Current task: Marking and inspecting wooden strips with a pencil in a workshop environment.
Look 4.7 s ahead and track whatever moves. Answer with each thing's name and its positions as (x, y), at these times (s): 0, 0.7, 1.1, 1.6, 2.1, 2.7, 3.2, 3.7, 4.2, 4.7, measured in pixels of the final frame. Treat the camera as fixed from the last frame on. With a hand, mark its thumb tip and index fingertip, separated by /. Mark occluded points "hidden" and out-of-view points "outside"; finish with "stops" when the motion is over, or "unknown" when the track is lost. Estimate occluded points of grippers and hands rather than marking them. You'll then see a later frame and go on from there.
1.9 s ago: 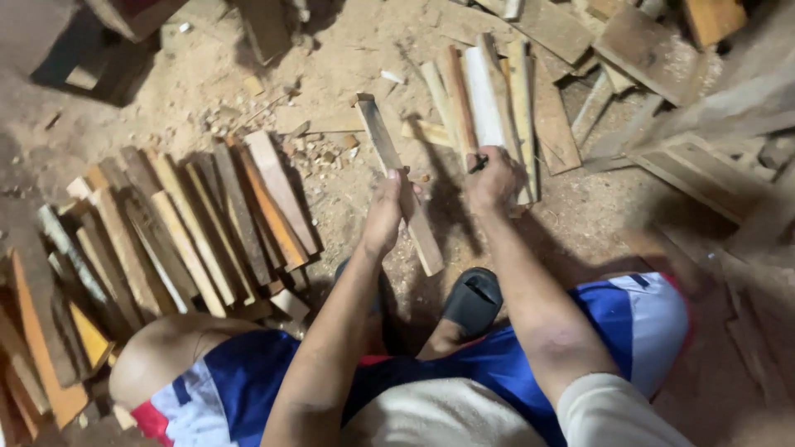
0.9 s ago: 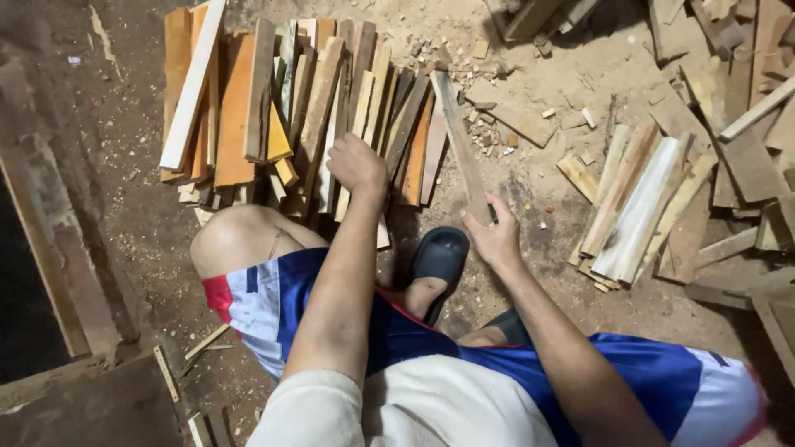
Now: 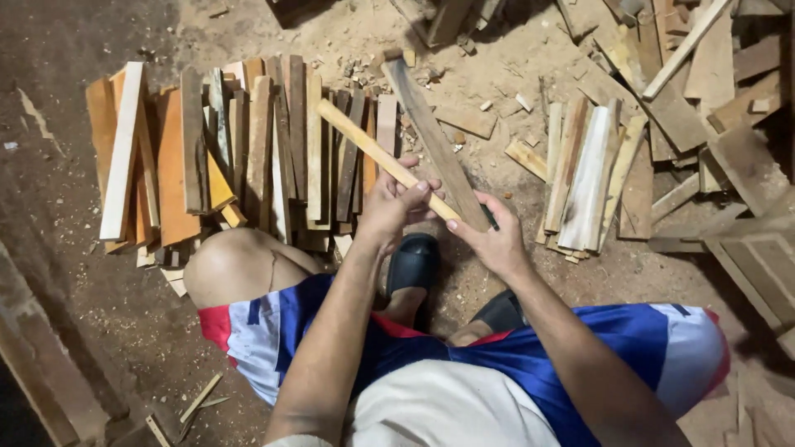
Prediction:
wooden template board with end block: (434, 143) (419, 186) (419, 185) (448, 210) (424, 185) (401, 178) (434, 197) (432, 191) (456, 192) (513, 186)
green pencil: (489, 217) (495, 239) (493, 240) (522, 219) (516, 237) (529, 241) (539, 230) (529, 241) (529, 245) (572, 220)
light tan wooden strip: (388, 163) (425, 173) (426, 174) (457, 192) (435, 173) (410, 165) (447, 183) (446, 176) (462, 173) (563, 149)
left hand: (424, 182)/(412, 162) (465, 211)/(460, 183) (463, 211)/(458, 183) (489, 247)/(491, 221) (476, 231)/(477, 197) (442, 203)/(439, 171) (476, 230)/(476, 198) (482, 228)/(486, 195) (484, 217)/(488, 187) (532, 200)/(524, 191)
right hand: (447, 223)/(468, 192) (467, 246)/(480, 221) (464, 246)/(477, 222) (515, 200)/(491, 189) (497, 216)/(482, 217) (510, 225)/(496, 227) (519, 207)/(503, 207) (508, 221)/(491, 223) (507, 231)/(502, 225) (552, 209)/(571, 202)

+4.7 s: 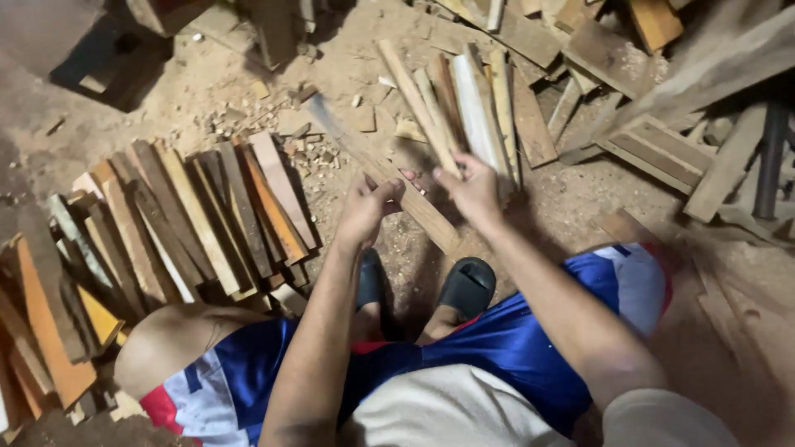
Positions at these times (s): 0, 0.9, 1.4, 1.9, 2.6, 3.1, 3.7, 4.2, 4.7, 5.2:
wooden template board with end block: (381, 171) (424, 168) (365, 182) (318, 193) (277, 188) (280, 169) (346, 135) (336, 147) (297, 200) (295, 204)
green pencil: (462, 171) (424, 174) (404, 175) (358, 188) (342, 213) (344, 205) (388, 187) (404, 192) (389, 204) (387, 207)
light tan wooden strip: (420, 109) (488, 99) (500, 105) stops
yellowish wooden strip: (201, 223) (201, 223) (201, 223) (201, 223) (195, 210) (220, 188) (263, 168) (296, 185) (296, 190) (292, 193)
left hand: (403, 178)/(395, 170) (435, 184)/(431, 174) (375, 191)/(372, 184) (324, 196)/(326, 186) (244, 248)/(221, 257) (279, 228)/(269, 221) (303, 191)/(293, 158) (339, 201)/(335, 178) (351, 219)/(343, 192) (346, 218)/(336, 191)
right hand: (437, 171)/(455, 154) (495, 148)/(507, 138) (405, 167)/(401, 173) (348, 191)/(345, 193) (314, 242)/(325, 209) (312, 227)/(328, 196) (362, 219)/(373, 179) (375, 227)/(385, 180) (372, 241)/(368, 209) (370, 246)/(368, 211)

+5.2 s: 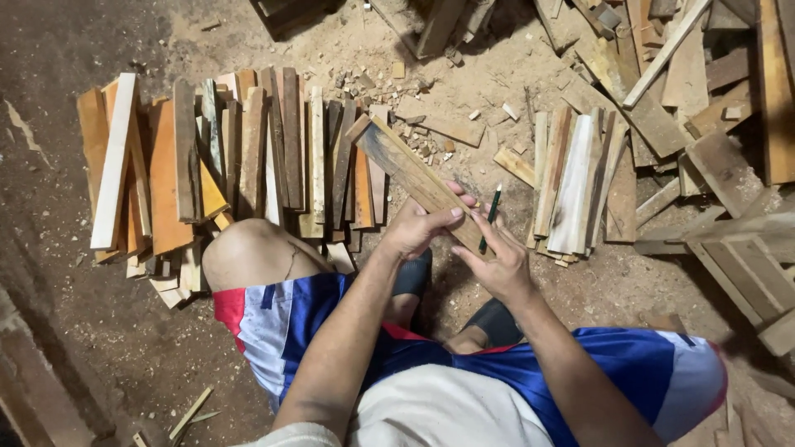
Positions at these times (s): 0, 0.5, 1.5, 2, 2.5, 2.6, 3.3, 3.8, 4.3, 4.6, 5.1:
wooden template board with end block: (417, 183) (462, 220) (419, 188) (396, 176) (451, 212) (453, 216) (441, 184) (476, 179) (487, 189) (482, 189) (468, 181)
green pencil: (491, 220) (498, 200) (513, 231) (535, 234) (507, 198) (499, 190) (515, 229) (547, 213) hidden hidden hidden
yellowish wooden strip: (426, 171) (465, 196) (425, 171) (404, 165) (455, 188) (461, 197) (446, 167) (534, 147) (523, 150) (517, 153) (524, 154)
left hand: (464, 212)/(460, 187) (492, 273)/(495, 253) (470, 223)/(471, 192) (440, 198)/(435, 169) (492, 260)/(495, 238) (488, 270)/(493, 250) (478, 213)/(475, 191) (483, 194)/(473, 180) (492, 201)/(485, 190) (487, 200)/(481, 190) (474, 194)/(468, 184)
right hand: (457, 248)/(474, 216) (503, 194)/(485, 183) (488, 223)/(482, 218) (511, 224)/(504, 221) (479, 180)/(470, 176) (471, 170)/(462, 165) (489, 225)/(486, 217) (522, 196)/(536, 195) (501, 190)/(519, 190) (498, 197)/(512, 199) (516, 190)/(514, 192)

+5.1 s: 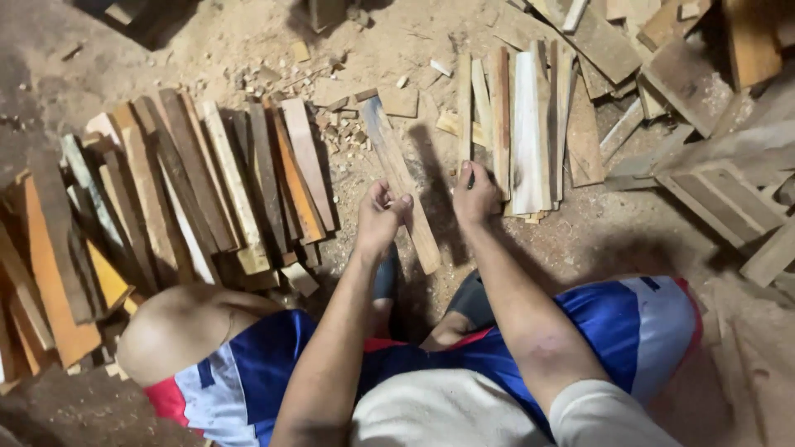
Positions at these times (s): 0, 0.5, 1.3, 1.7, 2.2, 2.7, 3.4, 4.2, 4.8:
wooden template board with end block: (400, 181) (386, 191) (311, 166) (320, 176) (338, 150) (352, 150) (378, 134) (350, 154) (308, 221)
green pencil: hidden (460, 175) (377, 213) (385, 218) (400, 206) (428, 216) (448, 212) (435, 220) (421, 239)
pale speckled wooden strip: (231, 174) (231, 174) (231, 174) (235, 168) (285, 144) (311, 153) (313, 178) (324, 178) (320, 187)
left hand: (410, 196)/(402, 184) (393, 205)/(383, 192) (286, 177)/(286, 172) (252, 232)/(251, 231) (343, 215)/(333, 199) (343, 199)/(331, 178) (354, 212)/(339, 175) (369, 208)/(371, 194) (393, 246)/(379, 204)
right hand: (464, 164)/(464, 164) (457, 175)/(468, 162) (340, 225)/(355, 195) (345, 238)/(362, 208) (365, 212)/(382, 184) (382, 238)/(397, 193) (401, 228)/(423, 183) (395, 232)/(409, 192) (398, 248)/(390, 221)

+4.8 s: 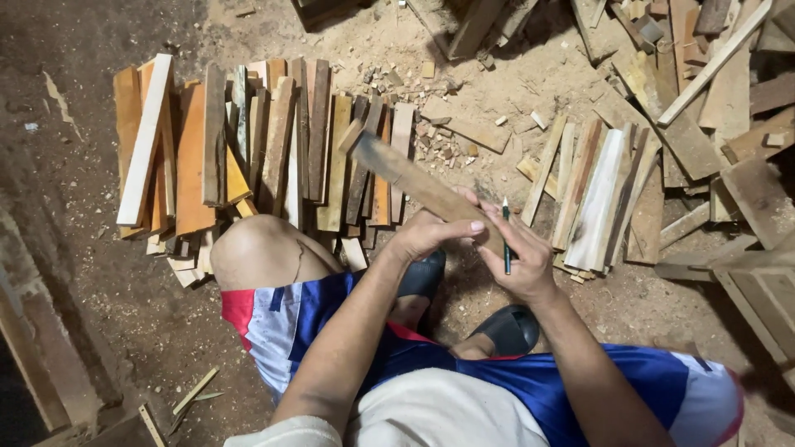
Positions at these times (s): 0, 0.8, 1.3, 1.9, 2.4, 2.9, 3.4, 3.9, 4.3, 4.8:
wooden template board with end block: (422, 189) (420, 193) (438, 205) (452, 216) (449, 225) (420, 192) (461, 224) (439, 200) (455, 199) (490, 206)
green pencil: (507, 237) (503, 237) (540, 230) (534, 246) (520, 231) (552, 250) (534, 231) (554, 256) (542, 253) (559, 231)
pale speckled wooden strip: (428, 172) (428, 178) (448, 189) (463, 199) (460, 201) (438, 172) (476, 207) (459, 182) (496, 169) (572, 165)
left hand: (495, 227)/(487, 194) (479, 222)/(471, 198) (489, 243)/(489, 216) (503, 267)/(505, 255) (507, 274)/(509, 253) (473, 223)/(470, 197) (498, 281)/(500, 273) (488, 241)/(491, 217) (495, 233)/(489, 190) (515, 228)/(506, 209)
right hand: (480, 241)/(487, 213) (475, 242)/(483, 215) (530, 223)/(533, 195) (506, 224)/(492, 221) (496, 219)/(483, 215) (530, 233)/(517, 234) (513, 210)/(499, 201) (534, 238)/(521, 236) (519, 229)/(509, 227) (554, 215)/(560, 217)

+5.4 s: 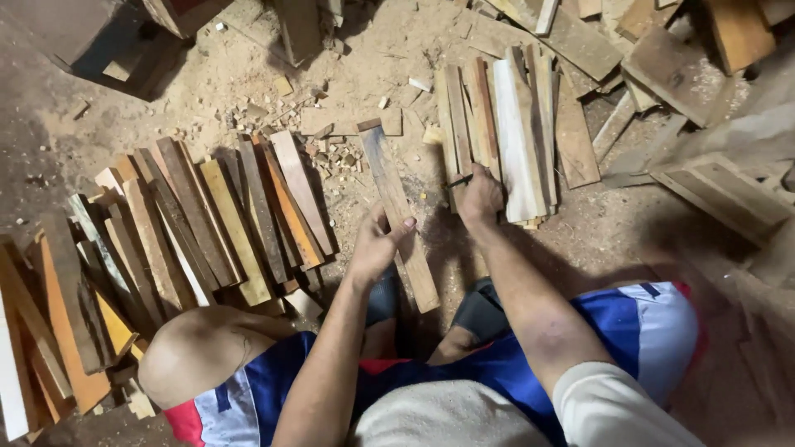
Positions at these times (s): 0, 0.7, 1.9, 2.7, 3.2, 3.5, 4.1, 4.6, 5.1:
wooden template board with end block: (399, 216) (325, 211) (300, 204) (355, 191) (306, 235) (299, 255) (293, 256) (372, 255) (344, 281)
green pencil: (461, 181) (401, 202) (364, 239) (422, 231) (417, 274) (404, 280) (404, 280) (378, 288) (410, 286)
pale speckled wooden strip: (461, 127) (453, 142) stops
wooden strip with white edge: (189, 267) (189, 267) (196, 235) (253, 242) (270, 253) (281, 260) (275, 259) (358, 244) (320, 279)
thin grey-green mottled wooden strip: (99, 242) (99, 242) (99, 242) (117, 344) (123, 426) stops
left hand: (417, 222)/(408, 212) (330, 207)/(326, 205) (270, 252)/(257, 254) (297, 244)/(295, 212) (380, 282)/(370, 232) (371, 287)/(362, 240) (354, 283)/(344, 245) (425, 294)/(423, 281) (405, 305)/(400, 280)
right hand: (457, 177)/(470, 170) (373, 188)/(374, 197) (332, 259)/(345, 219) (382, 256)/(391, 213) (394, 272)/(382, 246) (388, 281)/(377, 260) (383, 279)/(378, 256) (354, 262)/(325, 258) (394, 267)/(363, 253)

